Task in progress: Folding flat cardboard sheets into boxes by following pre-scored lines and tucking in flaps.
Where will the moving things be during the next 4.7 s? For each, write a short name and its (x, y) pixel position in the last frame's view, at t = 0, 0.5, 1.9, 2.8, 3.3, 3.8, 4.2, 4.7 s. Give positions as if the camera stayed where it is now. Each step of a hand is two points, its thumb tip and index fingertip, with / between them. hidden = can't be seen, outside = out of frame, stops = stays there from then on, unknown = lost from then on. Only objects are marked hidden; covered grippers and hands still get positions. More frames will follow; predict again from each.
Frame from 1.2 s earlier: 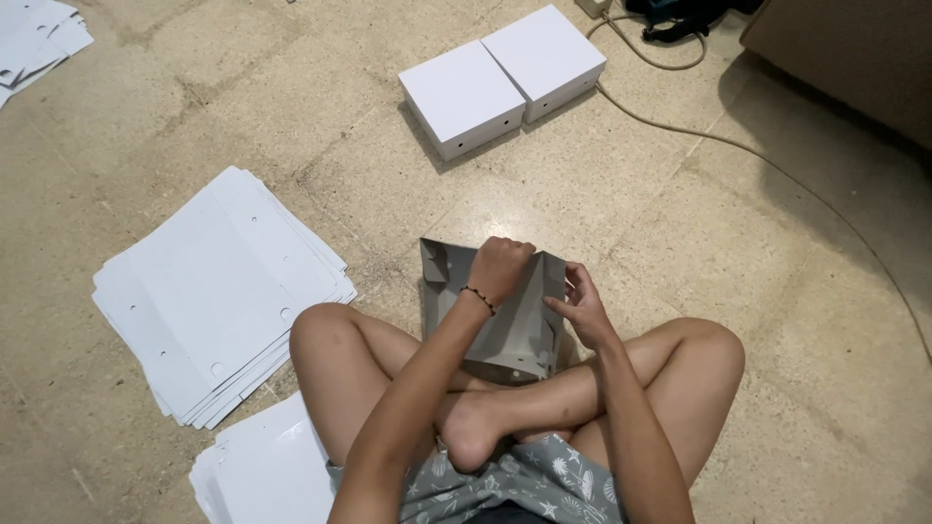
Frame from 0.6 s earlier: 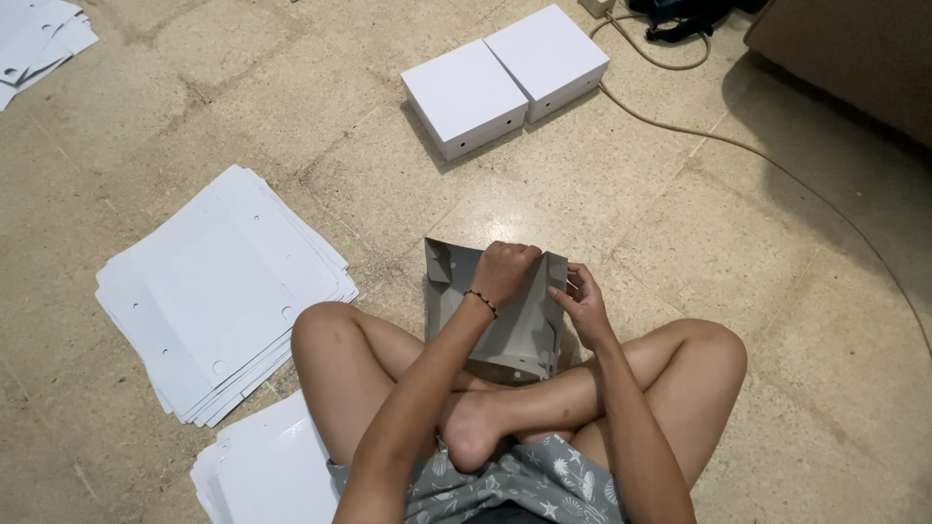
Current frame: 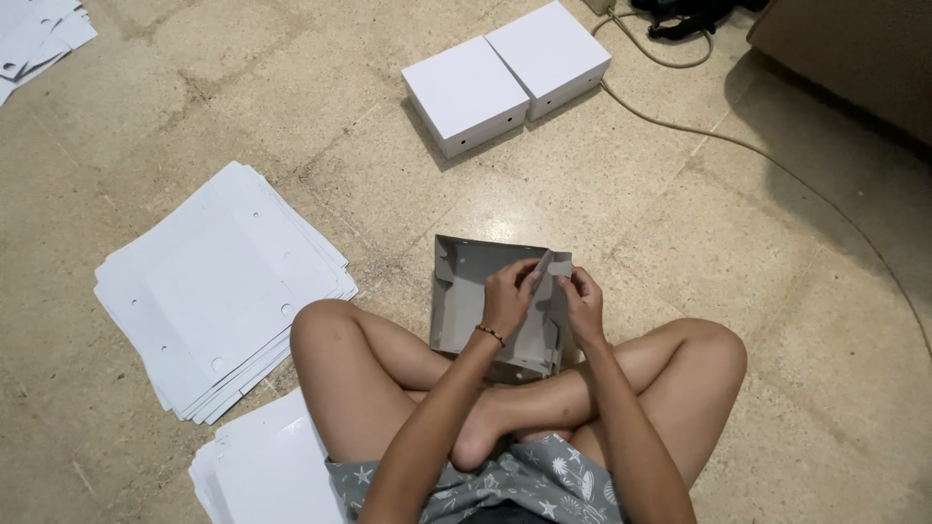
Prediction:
open cardboard box with grey interior: (498, 309) (496, 307) (492, 305) (488, 303) (492, 264) (495, 276) (497, 298) (507, 310)
left hand: (536, 273)/(538, 264) (546, 282)/(545, 267) (551, 278)/(550, 262) (558, 263)/(549, 255) (561, 288)/(563, 286) (454, 326)/(460, 317) (445, 267)/(416, 250) (456, 266)/(439, 253)
right hand: (560, 277)/(554, 274) (562, 271)/(556, 274) (565, 277)/(561, 281) (547, 288)/(537, 264) (634, 280)/(620, 273) (564, 295)/(569, 303) (558, 320)/(558, 293) (559, 280)/(567, 262)

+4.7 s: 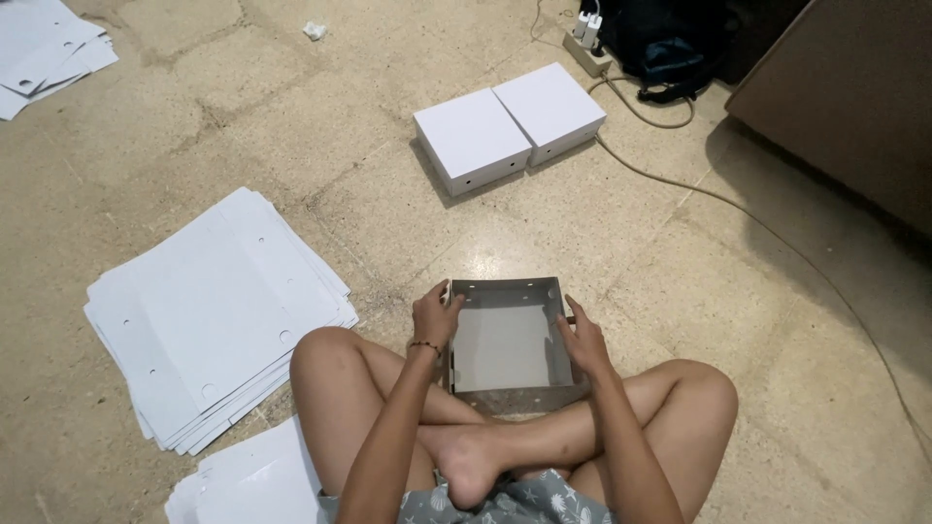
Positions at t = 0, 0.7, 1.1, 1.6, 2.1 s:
open cardboard box with grey interior: (508, 344) (508, 299) (505, 303) (491, 322) (498, 324)
left hand: (461, 298)/(445, 285) (468, 335)/(449, 329) (478, 324)/(445, 291) (438, 319)/(418, 293) (461, 313)/(436, 298)
right hand: (560, 316)/(567, 300) (541, 317)/(569, 300) (551, 331)/(564, 304) (572, 307)/(596, 310) (540, 327)/(559, 324)

